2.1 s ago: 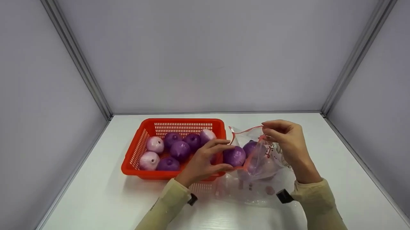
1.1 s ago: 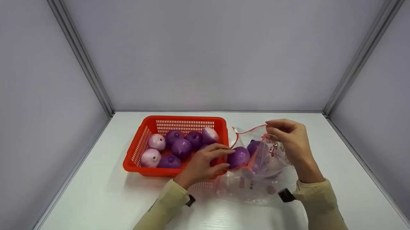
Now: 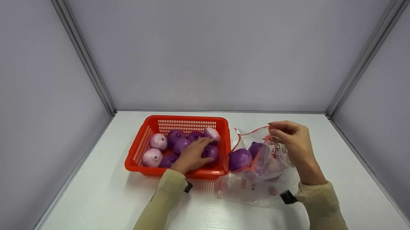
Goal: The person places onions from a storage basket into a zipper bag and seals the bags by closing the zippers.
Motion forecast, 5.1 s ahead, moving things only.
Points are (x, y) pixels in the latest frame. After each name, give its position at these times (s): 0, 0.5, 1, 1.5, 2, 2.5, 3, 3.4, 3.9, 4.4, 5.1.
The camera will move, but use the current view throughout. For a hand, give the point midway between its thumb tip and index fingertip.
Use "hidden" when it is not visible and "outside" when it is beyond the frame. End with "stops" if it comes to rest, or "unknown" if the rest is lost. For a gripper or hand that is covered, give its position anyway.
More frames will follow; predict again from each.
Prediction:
purple onion: (209, 154) (209, 160) (210, 161) (212, 153) (214, 143) (220, 138) (235, 144) (245, 145) (249, 144) (252, 143) (254, 143)
left hand: (214, 148) (214, 157) (213, 159) (216, 150) (219, 142) (226, 138) (239, 144) (247, 146) (251, 145) (254, 145) (248, 143)

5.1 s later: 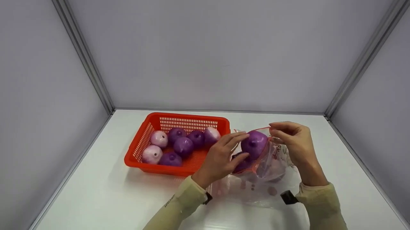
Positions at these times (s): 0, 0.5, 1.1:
left hand: (248, 144) (232, 152) (231, 149)

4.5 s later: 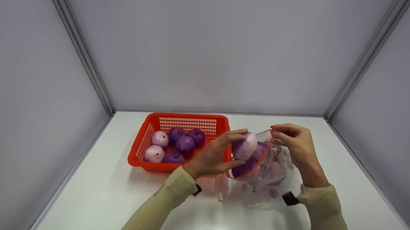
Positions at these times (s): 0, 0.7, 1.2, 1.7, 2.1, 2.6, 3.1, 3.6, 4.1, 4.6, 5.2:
clear zipper bag with red seal: (263, 163) (265, 164) (265, 163) (264, 162) (262, 162) (264, 165) (262, 162) (262, 161) (262, 159) (266, 149) (271, 148)
purple onion: (260, 151) (260, 151) (260, 151) (260, 151) (260, 151) (253, 176) (257, 172) (256, 170) (255, 167) (269, 152) (286, 137)
white and purple onion: (244, 146) (254, 146) (255, 145) (256, 146) (257, 148) (259, 151) (256, 147) (256, 146) (256, 144) (257, 135) (258, 135)
left hand: (246, 151) (256, 150) (256, 149) (253, 146) (238, 137) (240, 143) (238, 137) (237, 135) (238, 134) (237, 125) (236, 123)
right hand: (271, 129) (271, 127) (270, 126) (270, 125) (269, 126) (270, 130) (282, 151) (280, 173) (276, 172) (298, 148) (317, 133)

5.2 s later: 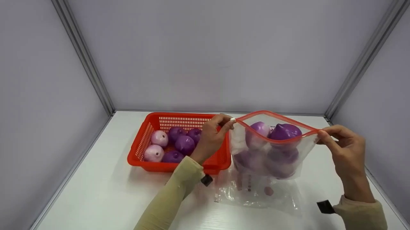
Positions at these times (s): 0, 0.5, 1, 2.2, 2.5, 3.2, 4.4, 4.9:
clear zipper bag with red seal: (271, 147) (271, 148) (274, 153) (269, 158) (268, 158) (267, 159) (267, 163) (267, 164)
purple onion: (285, 136) (286, 141) (289, 136) (275, 152) (274, 153) hidden hidden hidden
white and purple onion: (258, 134) (258, 146) (260, 141) (246, 150) (246, 152) (246, 153) stops
right hand: (317, 132) (313, 132) (327, 128) (317, 131) (316, 129) (251, 129) (238, 126) (240, 128)

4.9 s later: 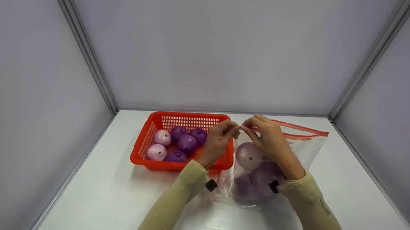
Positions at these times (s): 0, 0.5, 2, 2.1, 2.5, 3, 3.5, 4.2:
left hand: (240, 128) (239, 130) (233, 128) (232, 128) (232, 128) (231, 128) (231, 128) (202, 146)
right hand: (243, 128) (252, 131) (299, 135) (304, 136) (319, 138) (318, 137) (295, 135) (291, 136)

